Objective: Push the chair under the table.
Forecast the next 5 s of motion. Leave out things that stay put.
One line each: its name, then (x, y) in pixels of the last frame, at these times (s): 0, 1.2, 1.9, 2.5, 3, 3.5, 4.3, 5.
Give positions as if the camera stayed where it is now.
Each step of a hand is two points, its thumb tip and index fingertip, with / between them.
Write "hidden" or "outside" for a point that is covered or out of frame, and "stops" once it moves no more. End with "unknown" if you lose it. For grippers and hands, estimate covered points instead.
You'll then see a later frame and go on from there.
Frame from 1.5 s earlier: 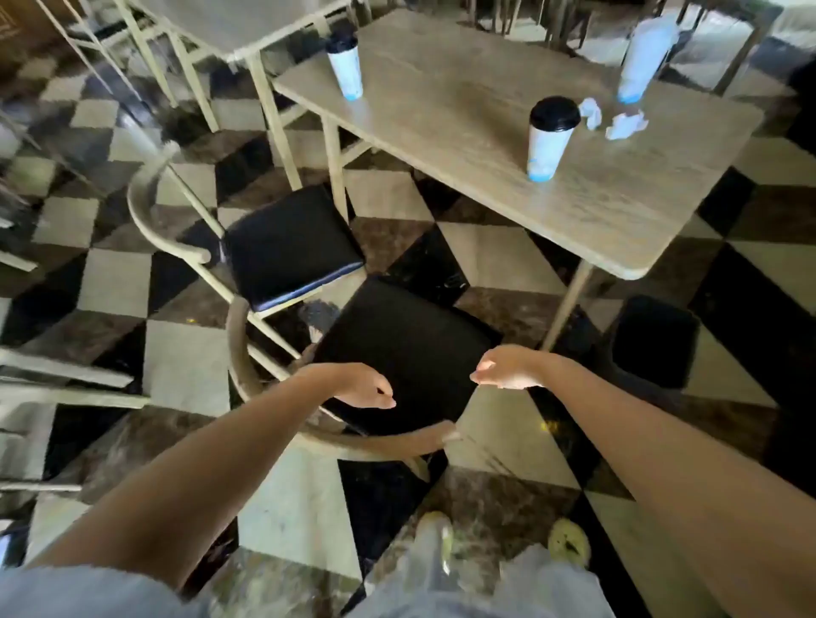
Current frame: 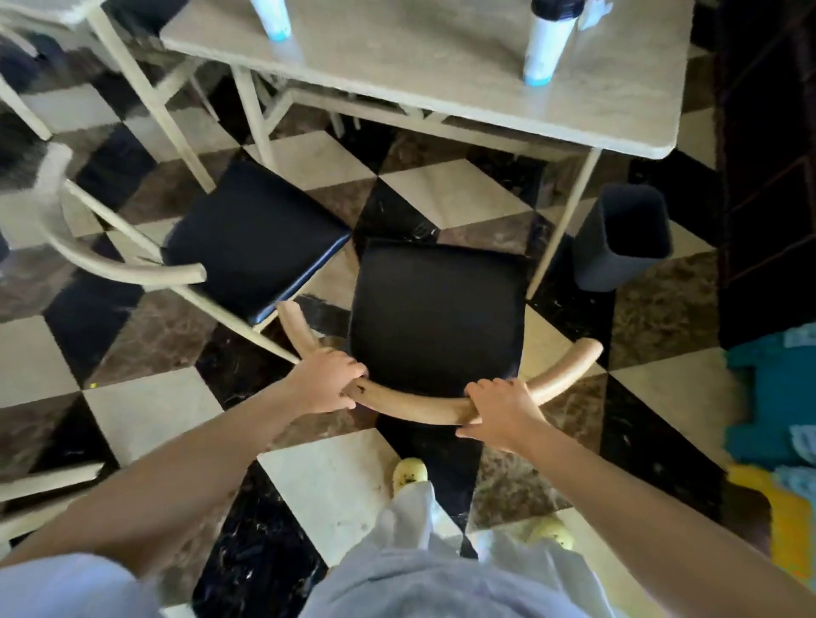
wooden chair with black seat: (437, 331) (444, 243) (441, 222) (448, 226) (476, 203) (482, 204) (485, 198) (489, 210)
left hand: (359, 398)/(366, 373) (359, 240)/(366, 227) (365, 221)/(372, 208) (378, 224)/(382, 211) (414, 183)/(420, 174) (424, 180)/(432, 167) (390, 171)/(411, 154) (165, 214)/(183, 214)
right hand: (455, 427)/(467, 396) (460, 271)/(476, 255) (476, 238)/(475, 225) (478, 254)/(476, 238) (513, 212)/(510, 198) (516, 208)/(515, 188) (516, 204)/(528, 192) (266, 241)/(298, 240)

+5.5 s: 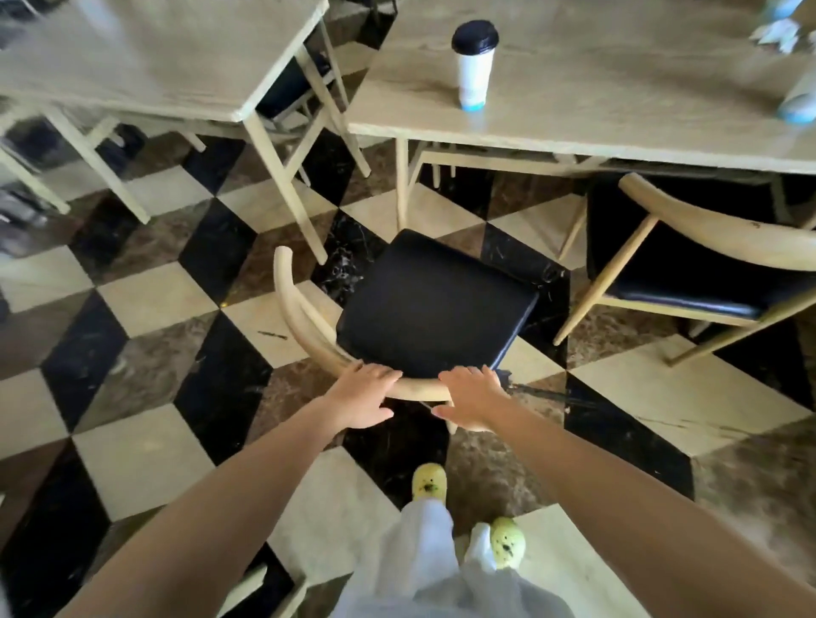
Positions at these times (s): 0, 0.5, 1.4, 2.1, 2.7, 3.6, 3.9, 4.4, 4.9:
wooden chair with black seat: (421, 319) (419, 322) (417, 308) (445, 266) (431, 290) (457, 259) (470, 229) (479, 201) (480, 187)
left hand: (395, 406)/(401, 366) (324, 364)/(341, 347) (322, 323)/(323, 308) (372, 251)/(378, 239) (354, 327)/(358, 309) (402, 295)/(403, 280) (409, 258)/(409, 244) (416, 224)/(420, 212) (431, 212)/(435, 201)
right hand: (434, 406)/(443, 379) (411, 400)/(415, 386) (413, 369)/(410, 357) (476, 280)/(473, 265) (464, 338)/(454, 327) (514, 308)/(502, 300) (507, 276)/(503, 267) (512, 237)/(507, 229) (520, 228)/(517, 216)

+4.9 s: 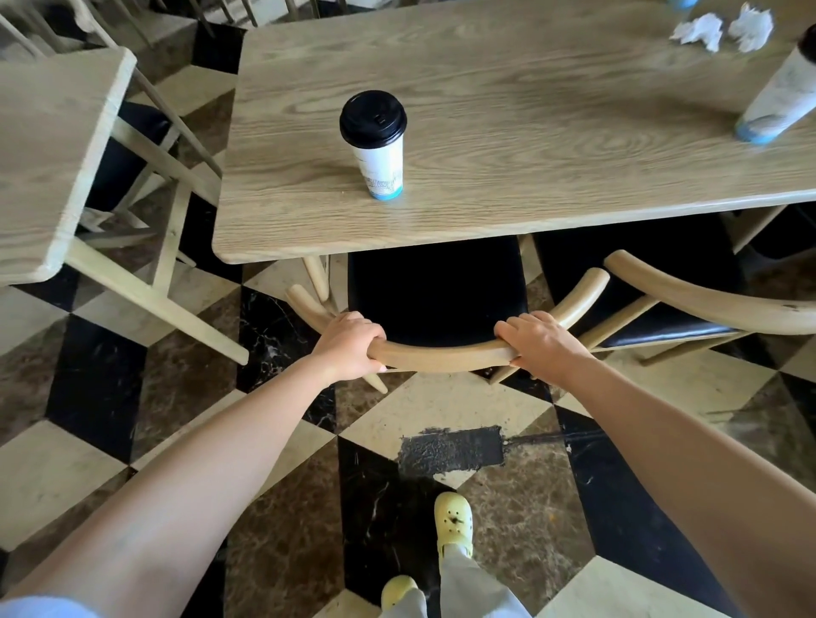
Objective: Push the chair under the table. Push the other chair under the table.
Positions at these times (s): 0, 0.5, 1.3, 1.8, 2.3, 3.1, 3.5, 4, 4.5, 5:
wooden chair with black seat: (437, 303) (440, 303) (529, 270) stops
left hand: (387, 362)/(385, 338) (394, 360)/(395, 333) (529, 315)/(524, 312) outside/(800, 376) outside outside outside outside outside outside/(806, 19)
right hand: (508, 352)/(499, 335) (509, 358)/(497, 333) (594, 331)/(587, 336) outside outside outside outside outside outside outside

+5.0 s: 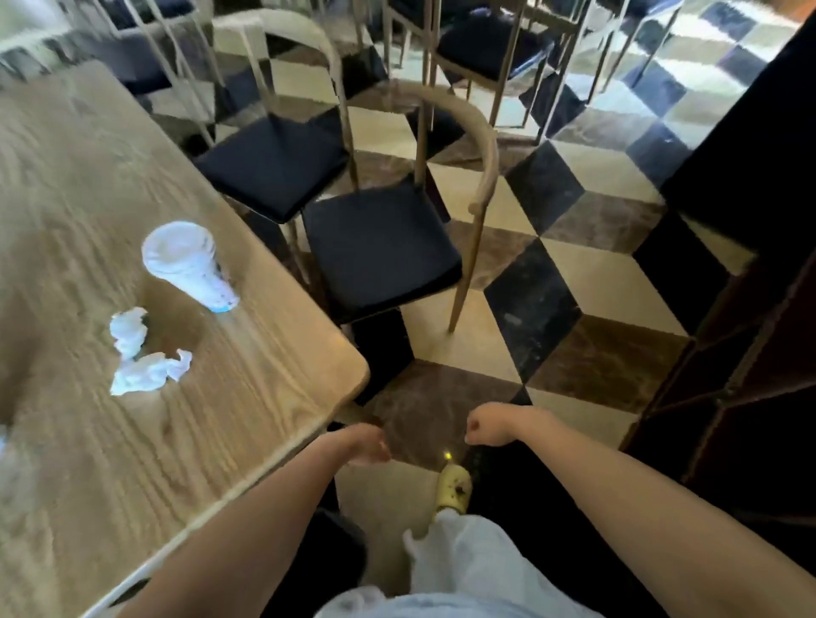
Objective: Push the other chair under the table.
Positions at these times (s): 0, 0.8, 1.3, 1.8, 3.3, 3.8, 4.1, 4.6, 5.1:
wooden chair with black seat: (383, 242) (383, 242) (383, 242) (394, 228) (372, 249) (334, 285) (314, 300) (296, 324) (299, 330)
left hand: (388, 451)/(384, 450) (548, 224)/(543, 233) (519, 105)/(523, 107) (495, 127)/(469, 128) (469, 154)/(457, 164) (421, 180)/(409, 192) (398, 192)/(385, 207) (359, 214)/(347, 227) (360, 216)/(346, 232)
right hand: (464, 437)/(476, 441) (582, 219)/(586, 231) (568, 127)/(570, 136) (475, 75)/(478, 86) (427, 109)/(427, 115) (373, 130)/(372, 136) (343, 138)/(343, 146) (295, 161)/(297, 171) (297, 167)/(297, 180)

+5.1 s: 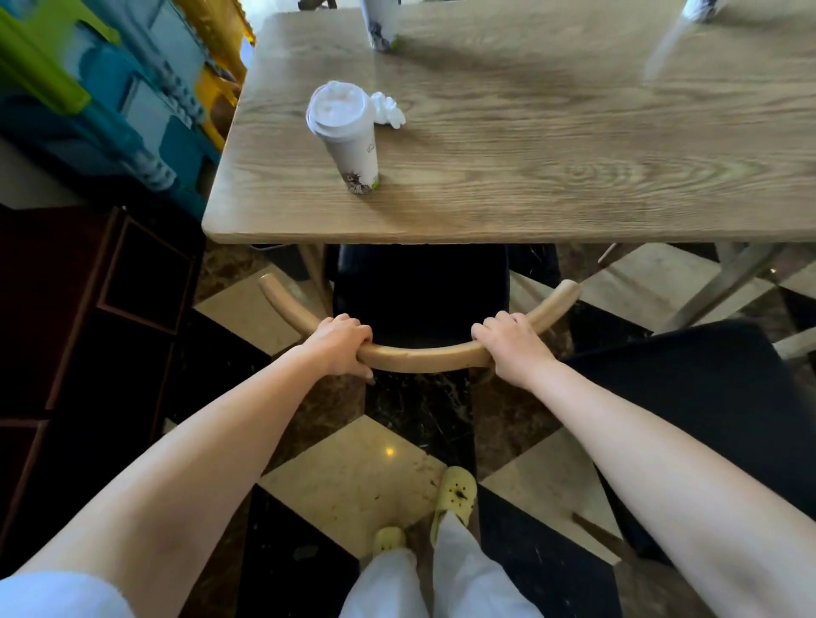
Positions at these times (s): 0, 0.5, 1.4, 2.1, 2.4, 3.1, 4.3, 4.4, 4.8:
wooden chair with black seat: (708, 414) (708, 414) (708, 414) (675, 415) (662, 414) (651, 424) (617, 331) (615, 327) (611, 317)
left hand: (374, 369)/(373, 341) (357, 403)/(371, 352) outside outside outside outside (782, 460)/(785, 430) (775, 447)/(778, 416) (750, 389)/(752, 361)
right hand: (497, 349)/(475, 335) (470, 414)/(478, 356) outside outside outside outside outside outside outside

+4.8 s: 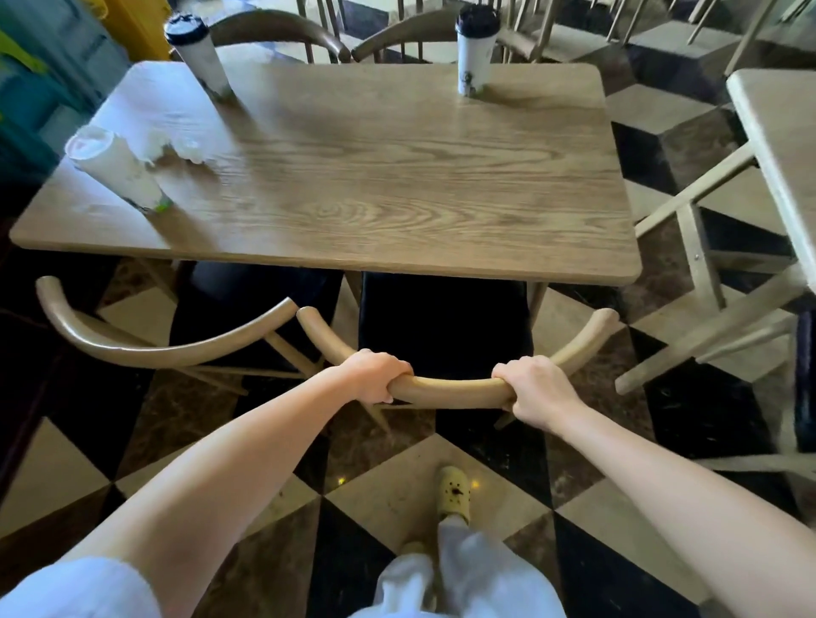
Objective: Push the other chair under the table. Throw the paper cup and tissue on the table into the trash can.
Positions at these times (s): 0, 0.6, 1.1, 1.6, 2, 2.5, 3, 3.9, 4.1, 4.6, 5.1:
wooden chair with black seat: (446, 342) (457, 329) (443, 327) (494, 344) (494, 344) (494, 344) hidden hidden hidden hidden hidden
paper cup with white lid: (117, 169) (117, 169) (117, 169) (117, 169) (117, 169) (121, 175) (135, 179) (136, 178) (140, 174) (44, 104) (3, 88)
crumpled white tissues: (176, 149) (176, 149) (176, 149) (176, 149) (176, 149) (176, 149) (176, 149) (175, 161) (149, 152) (32, 115) outside
left hand: (396, 392)/(413, 371) (401, 388)/(419, 365) (383, 388)/(398, 353) (228, 338)/(246, 338) (71, 268)/(87, 267) (41, 177)/(53, 157) (90, 163)/(108, 142) (163, 155)/(173, 156) (137, 147)/(144, 149) (24, 105)/(34, 102) outside
right hand: (512, 393)/(497, 379) (513, 386)/(496, 375) (487, 396)/(481, 371) (280, 335)/(307, 326) (129, 255)/(157, 256) (73, 176)/(82, 128) (105, 171)/(95, 126) (97, 167)/(109, 129) (93, 164)/(115, 124) outside/(2, 49) outside

